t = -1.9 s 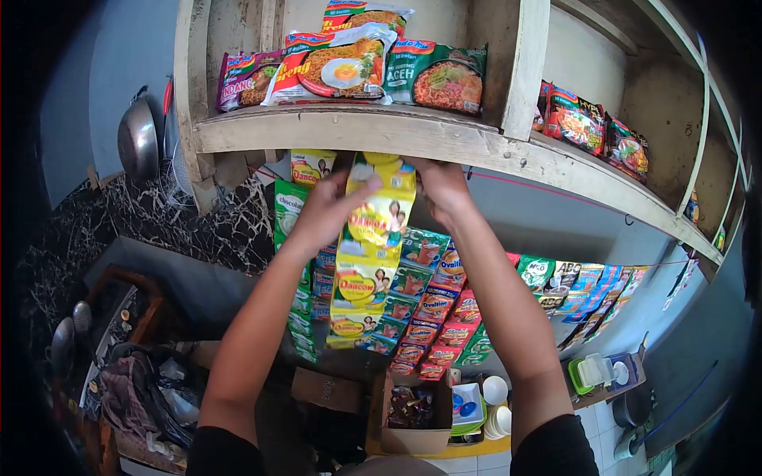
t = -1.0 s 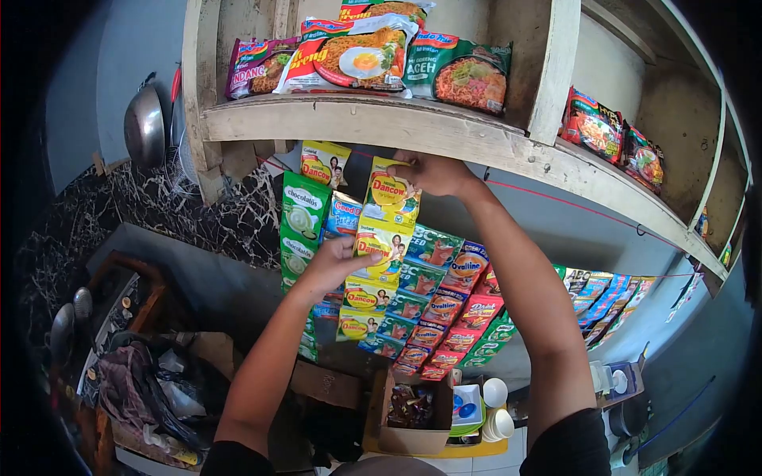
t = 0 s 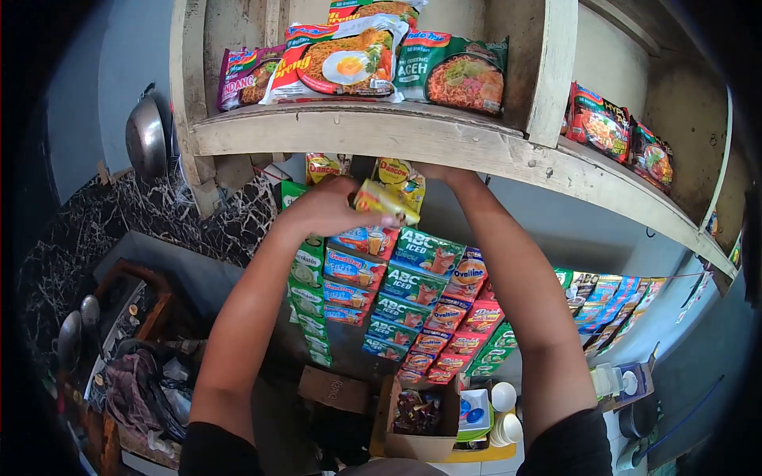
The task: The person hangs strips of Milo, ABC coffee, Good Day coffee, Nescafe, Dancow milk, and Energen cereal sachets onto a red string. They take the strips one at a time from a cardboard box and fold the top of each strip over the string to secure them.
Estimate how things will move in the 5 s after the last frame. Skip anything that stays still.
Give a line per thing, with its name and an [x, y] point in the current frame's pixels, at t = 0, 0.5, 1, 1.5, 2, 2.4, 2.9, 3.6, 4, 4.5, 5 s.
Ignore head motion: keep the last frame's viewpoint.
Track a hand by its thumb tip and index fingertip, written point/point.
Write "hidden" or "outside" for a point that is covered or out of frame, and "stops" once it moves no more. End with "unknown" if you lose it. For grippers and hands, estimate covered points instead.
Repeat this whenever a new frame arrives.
yellow Dancow sachet strip: [393, 194] [397, 190] [396, 194] [388, 186] [353, 179] [350, 179] [356, 185] stops
yellow Dancow sachet strip: [327, 167] [326, 169] [325, 171] [325, 170] [311, 165] [314, 171] [306, 170] stops
brown Energen sachet strip: hidden hidden hidden hidden hidden hidden hidden [422, 413] [413, 411] [434, 417] [478, 412]
left hand: [382, 221]/[372, 195] [380, 196]/[371, 180] [319, 144]/[315, 125] [317, 152]/[315, 146] [300, 154]/[304, 136] [303, 178]/[312, 158] [358, 383]/[361, 378] outside outside [375, 463]/[378, 458] [450, 444]/[436, 422]
right hand: [402, 149]/[406, 132] [400, 153]/[402, 138] [398, 164]/[397, 158] [383, 164]/[388, 158] [345, 163]/[349, 157] [359, 188]/[347, 159] [458, 405]/[455, 400] [412, 430]/[409, 415] [411, 430]/[411, 427] [456, 414]/[457, 413] [513, 388]/[510, 390]

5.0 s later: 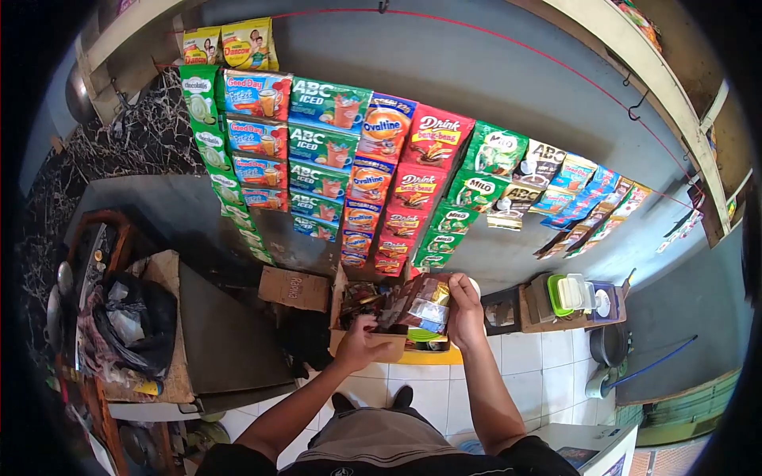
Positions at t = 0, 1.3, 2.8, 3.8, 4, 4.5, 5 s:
brown Energen sachet strip: [417, 307] [459, 352] [377, 413] [369, 373] [406, 387] [433, 388] [465, 352]
left hand: [390, 345]/[375, 318] [432, 376]/[417, 340] [344, 399]/[335, 386] [339, 353]/[339, 342] [395, 387]/[394, 356] [363, 338]/[363, 329] [384, 307]/[379, 304]
right hand: [454, 279]/[450, 282] [499, 321]/[493, 326] [386, 405]/[370, 393] [429, 428]/[409, 432] [451, 414]/[435, 391] [460, 390]/[452, 368] [474, 346]/[468, 342]

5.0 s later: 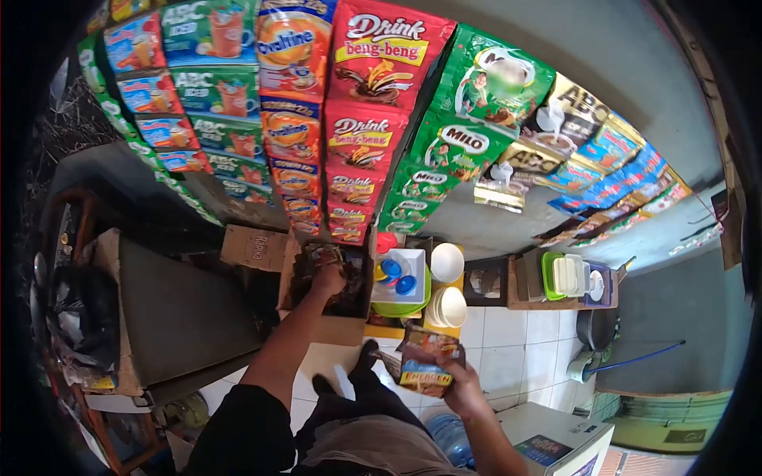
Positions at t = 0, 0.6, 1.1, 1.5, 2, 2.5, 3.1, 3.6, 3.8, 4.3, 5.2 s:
brown Energen sachet strip: [429, 362] [441, 326] [422, 342] [364, 394] [306, 415] [267, 450] outside outside outside outside outside
blue and brown Zee sachet strip: [324, 262] [342, 274] [316, 288] [245, 333] outside outside [186, 471] [345, 421] outside hidden hidden
left hand: [346, 279]/[341, 274] [352, 264]/[341, 254] [298, 263]/[302, 273] [227, 266]/[244, 264] [128, 377]/[131, 341] [156, 436]/[99, 351] [205, 362]/[180, 325] [284, 326]/[279, 308] [205, 297]/[200, 273] unknown
right hand: [441, 358]/[436, 347] [444, 348]/[438, 337] [432, 356]/[439, 335] [381, 399]/[390, 362] [341, 429]/[357, 381] [214, 444]/[232, 411] outside/[184, 452] unknown

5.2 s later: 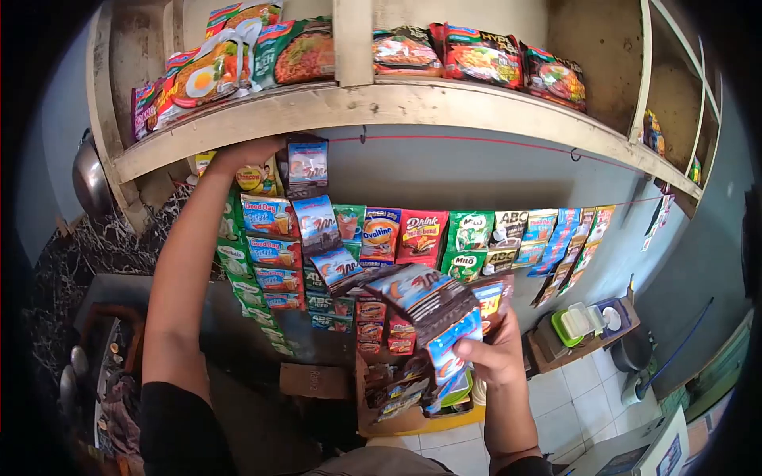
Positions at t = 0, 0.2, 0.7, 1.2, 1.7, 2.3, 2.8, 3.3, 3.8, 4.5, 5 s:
brown Energen sachet strip: [486, 309] [494, 281] [493, 270] [455, 291] [418, 286] [410, 321] [421, 306] [431, 241] [416, 229] [423, 253] [405, 224]
blue and brown Zee sachet strip: [357, 274] [330, 262] [371, 253] [391, 249] [364, 250] [311, 237] [308, 214] stops
left hand: [285, 141]/[283, 124] [281, 133]/[280, 110] [341, 233]/[333, 246] [250, 123]/[251, 116] [322, 217]/[314, 226] [294, 141]/[294, 143] [300, 202]/[280, 196] [387, 171]/[374, 132] [414, 233]/[400, 212] [389, 155]/[393, 160] [394, 191]/[389, 186]
right hand: [452, 350]/[458, 297] [465, 322]/[472, 267] [459, 315]/[466, 259] [424, 324]/[424, 290] [384, 308]/[389, 276] [412, 293]/[414, 279] [441, 265]/[435, 243] [446, 202]/[436, 183] [434, 126]/[427, 120] [427, 171]/[423, 168] [415, 125]/[412, 110]

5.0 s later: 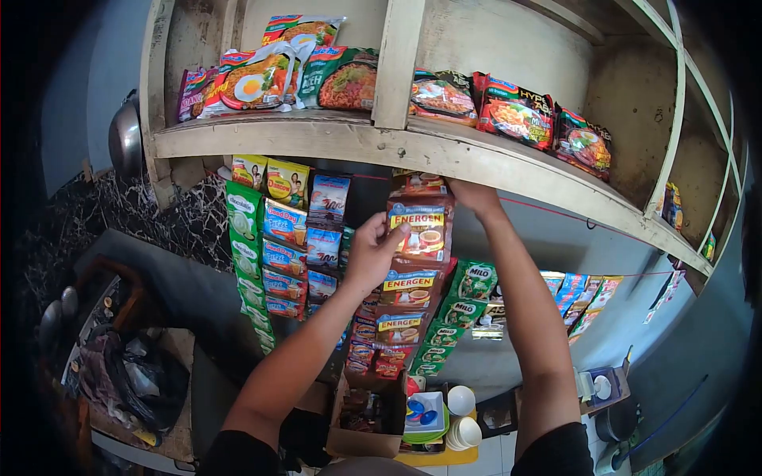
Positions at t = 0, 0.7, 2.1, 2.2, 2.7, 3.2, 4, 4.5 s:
brown Energen sachet strip: [413, 262] [414, 255] [422, 216] [424, 216] [420, 220] [411, 202] stops
blue and brown Zee sachet strip: [324, 238] [324, 238] [324, 238] [324, 238] [324, 238] [321, 251] [320, 197] [335, 199]
left hand: [409, 229]/[406, 223] [402, 194]/[403, 209] [376, 232]/[376, 203] [379, 239]/[383, 206] [371, 257]/[378, 245] [322, 301]/[308, 289] [307, 203]/[310, 186] [317, 204]/[324, 197]
right hand: [442, 169]/[442, 154] [418, 177]/[425, 175] [433, 196]/[433, 190] [432, 196]/[433, 189] [433, 203]/[433, 197] [366, 218]/[364, 206] [346, 151]/[344, 137] [343, 149]/[345, 134]

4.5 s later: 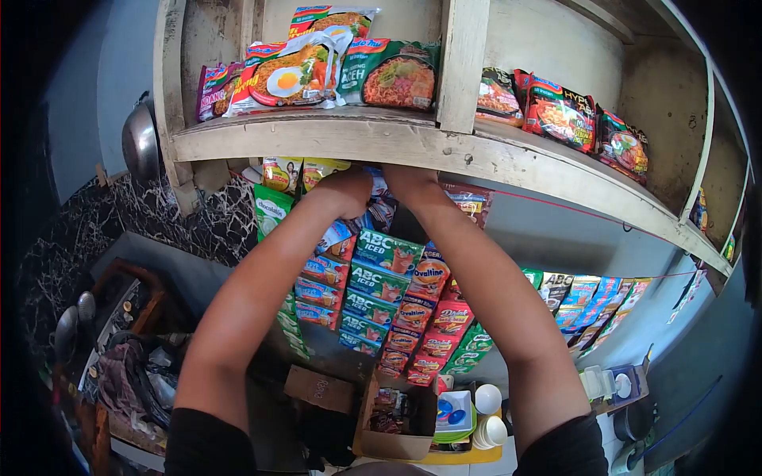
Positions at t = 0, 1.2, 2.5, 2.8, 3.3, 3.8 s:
brown Energen sachet strip: [469, 205] [469, 205] [414, 214] stops
left hand: [354, 206]/[361, 198] [348, 203]/[346, 197] [359, 186]/[360, 176] [340, 194]/[341, 182] [372, 386]/[372, 374] [413, 471]/[407, 459]
right hand: [383, 149]/[383, 132] [392, 188]/[392, 186] [437, 201]/[439, 192] [442, 224]/[451, 191] [444, 380]/[447, 352] [450, 445]/[446, 438]

